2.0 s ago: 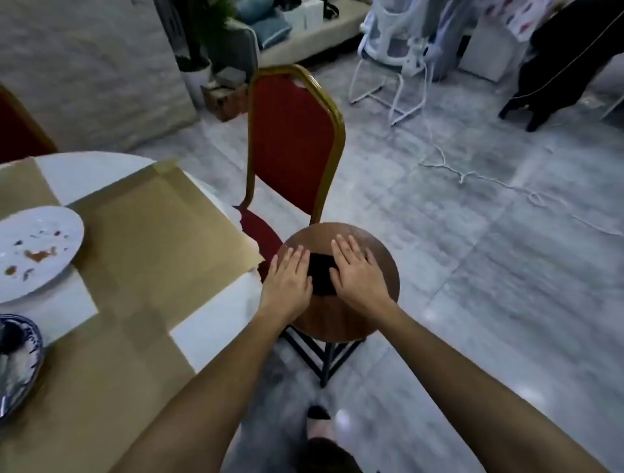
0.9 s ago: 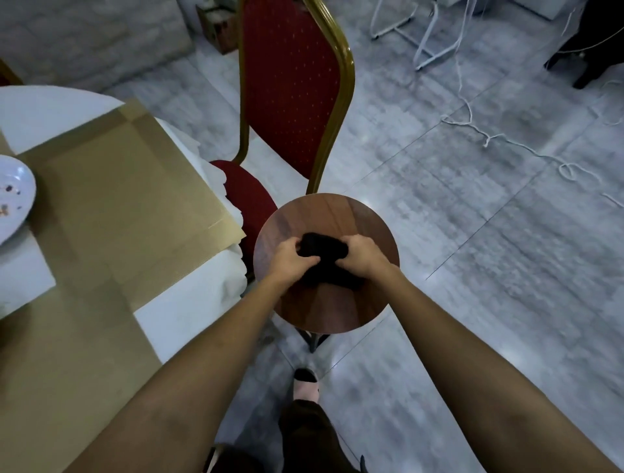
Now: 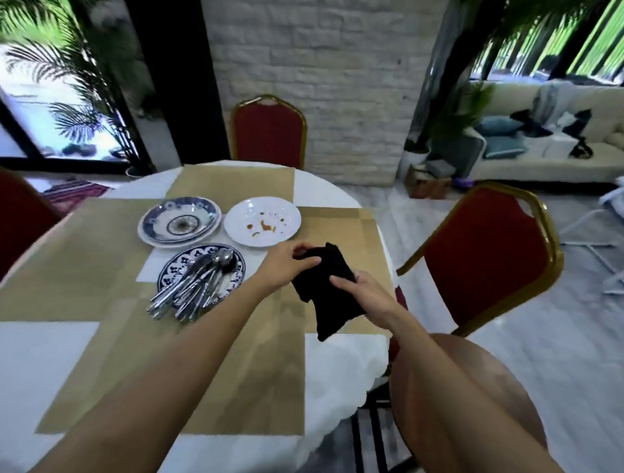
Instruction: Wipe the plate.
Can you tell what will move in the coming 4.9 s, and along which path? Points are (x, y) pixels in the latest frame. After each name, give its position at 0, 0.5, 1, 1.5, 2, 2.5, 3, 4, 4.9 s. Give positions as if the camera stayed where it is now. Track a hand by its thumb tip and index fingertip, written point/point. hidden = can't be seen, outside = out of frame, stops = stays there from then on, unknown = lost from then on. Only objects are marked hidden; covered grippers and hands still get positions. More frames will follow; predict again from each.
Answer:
black cloth: (328, 290) (253, 281) (222, 302) (232, 286) (257, 263) (270, 245) (272, 240) (232, 186) (200, 220)
white plate: (262, 221) (262, 221) (262, 221) (262, 221) (262, 221) (262, 221) (267, 226) (238, 229) (237, 230)
left hand: (320, 260)/(318, 254) (239, 267)/(246, 274) (218, 275)/(222, 273) (213, 263)/(212, 265) (213, 240)/(218, 238) (228, 228)/(225, 229) (237, 230)/(225, 228) (183, 228)/(174, 200) (171, 232)/(163, 200)
right hand: (330, 277)/(323, 278) (256, 268)/(249, 262) (223, 293)/(212, 297) (233, 273)/(229, 273) (262, 253)/(256, 254) (274, 236)/(272, 238) (278, 232)/(275, 231) (244, 205)/(244, 188) (204, 236)/(205, 210)

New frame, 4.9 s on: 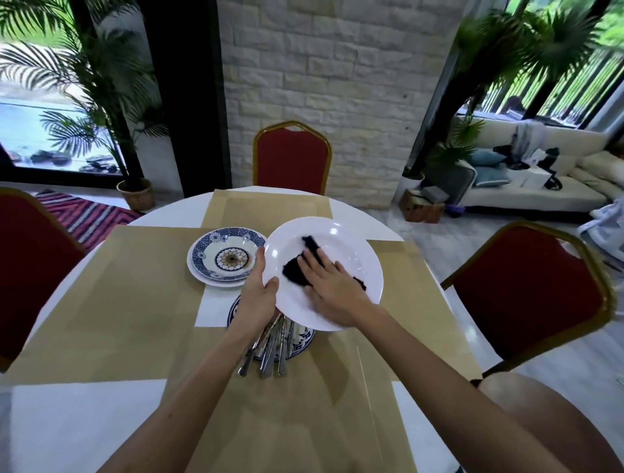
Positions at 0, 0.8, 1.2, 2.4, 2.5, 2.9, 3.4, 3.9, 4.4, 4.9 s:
black cloth: (302, 267) (316, 237) (318, 237) (315, 281) (338, 271) (343, 236) (320, 243) (353, 270) (350, 260) (347, 283)
white plate: (323, 273) (336, 276) (338, 277) (316, 244) (313, 247) (343, 281) (346, 295) (329, 269) (343, 285) (324, 282)
left hand: (273, 281)/(261, 245) (286, 280)/(275, 245) (285, 281)/(276, 247) (271, 259)/(255, 226) (267, 262)/(250, 228) (288, 276)/(284, 239) (291, 281)/(292, 243) (283, 272)/(274, 232) (291, 281)/(286, 245) (276, 279)/(273, 242)
right hand: (305, 285)/(301, 255) (314, 250)/(299, 230) (313, 252)/(302, 228) (326, 299)/(316, 285) (346, 282)/(335, 270) (334, 244)/(320, 227) (311, 254)/(305, 234) (340, 278)/(355, 252) (349, 270)/(344, 243) (358, 291)/(342, 270)

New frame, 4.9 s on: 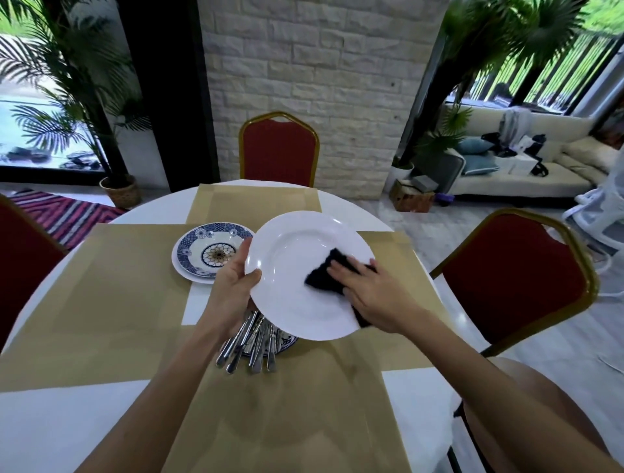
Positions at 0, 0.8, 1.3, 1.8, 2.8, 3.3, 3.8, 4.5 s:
black cloth: (333, 276) (332, 196) (348, 198) (313, 194) (313, 234) (372, 217) (340, 218) (305, 231)
white plate: (310, 275) (294, 232) (284, 229) (291, 254) (262, 223) (307, 231) (277, 235) (294, 254)
left hand: (260, 275)/(256, 236) (227, 218)/(243, 236) (215, 204)/(238, 208) (244, 215)/(250, 192) (199, 214)/(195, 194) (239, 220)/(237, 210) (215, 207)/(232, 213) (229, 217)/(247, 232)
right hand: (344, 284)/(328, 263) (319, 219)/(316, 196) (340, 209)/(342, 188) (313, 199)/(309, 183) (297, 257)/(309, 225) (356, 208)/(356, 196) (335, 227)/(340, 206) (288, 243)/(287, 213)

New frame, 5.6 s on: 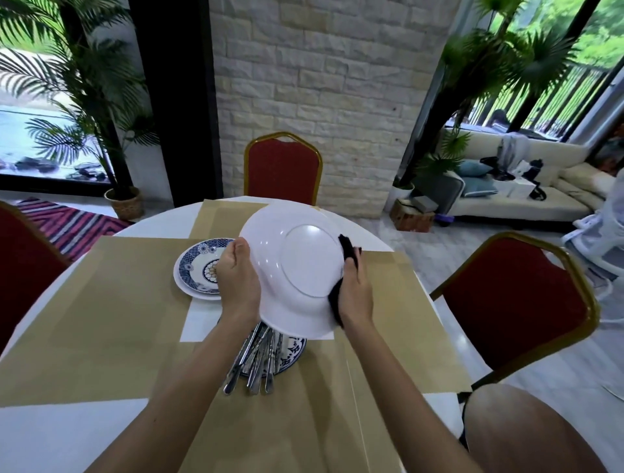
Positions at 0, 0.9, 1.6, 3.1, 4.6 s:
black cloth: (342, 273) (315, 257) (326, 275) (353, 260) (280, 243)
white plate: (295, 269) (286, 259) (301, 284) (315, 269) (320, 273)
blue-rimmed plate with floral center: (205, 267) (205, 267) (205, 267) (205, 267) (220, 242)
left hand: (238, 238)/(257, 245) (245, 218)/(261, 239) (249, 279)/(258, 246) (274, 267)/(278, 240) (189, 281)/(179, 274)
right hand: (348, 258)/(355, 244) (316, 262)/(305, 239) (329, 288)/(318, 271) (356, 261)/(355, 244) (283, 239)/(279, 227)

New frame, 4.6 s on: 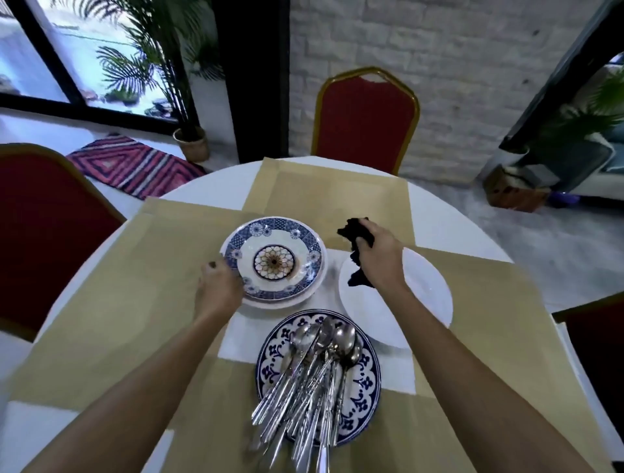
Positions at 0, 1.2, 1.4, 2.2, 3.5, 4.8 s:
black cloth: (357, 244) (304, 245) (310, 253) (380, 382) (384, 319) (422, 300)
blue-rimmed plate with floral center: (273, 258) (272, 256) (301, 281) (365, 398) (450, 467) (434, 472)
left hand: (234, 277)/(224, 265) (246, 267)/(246, 246) (263, 281)/(267, 263) (290, 340)/(312, 337) (340, 380)/(346, 311) (328, 374)/(333, 306)
right hand: (362, 238)/(359, 219) (318, 241)/(313, 230) (314, 244)/(319, 229) (396, 414)/(371, 356) (383, 356)/(365, 296) (437, 324)/(406, 269)

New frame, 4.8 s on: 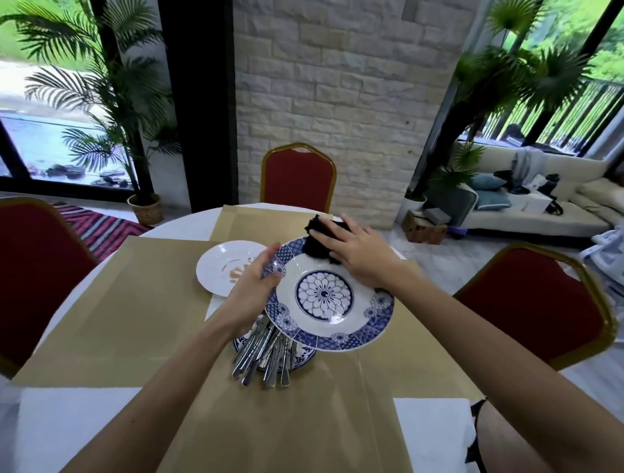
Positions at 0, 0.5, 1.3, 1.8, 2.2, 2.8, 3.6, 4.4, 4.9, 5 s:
black cloth: (322, 239) (321, 251) (340, 255) (306, 276) (305, 272) (332, 277) (314, 245) (344, 266) (398, 238) (391, 235)
blue-rimmed plate with floral center: (328, 294) (315, 284) (309, 255) (321, 274) (324, 272) (303, 275) (328, 294) (315, 254) (338, 273) (337, 276)
left hand: (279, 272)/(279, 243) (269, 266)/(268, 236) (286, 263)/(262, 238) (275, 265)/(273, 233) (278, 257)/(279, 227) (261, 261)/(261, 227) (284, 267)/(289, 235) (282, 224)/(294, 232) (294, 224)/(303, 243) (288, 228)/(304, 242)
right hand: (330, 248)/(313, 226) (329, 242)/(319, 223) (345, 263)/(344, 239) (313, 279)/(304, 248) (310, 276)/(300, 246) (335, 280)/(323, 256) (325, 256)/(319, 223) (339, 279)/(327, 259) (383, 231)/(379, 230) (382, 232)/(381, 226)

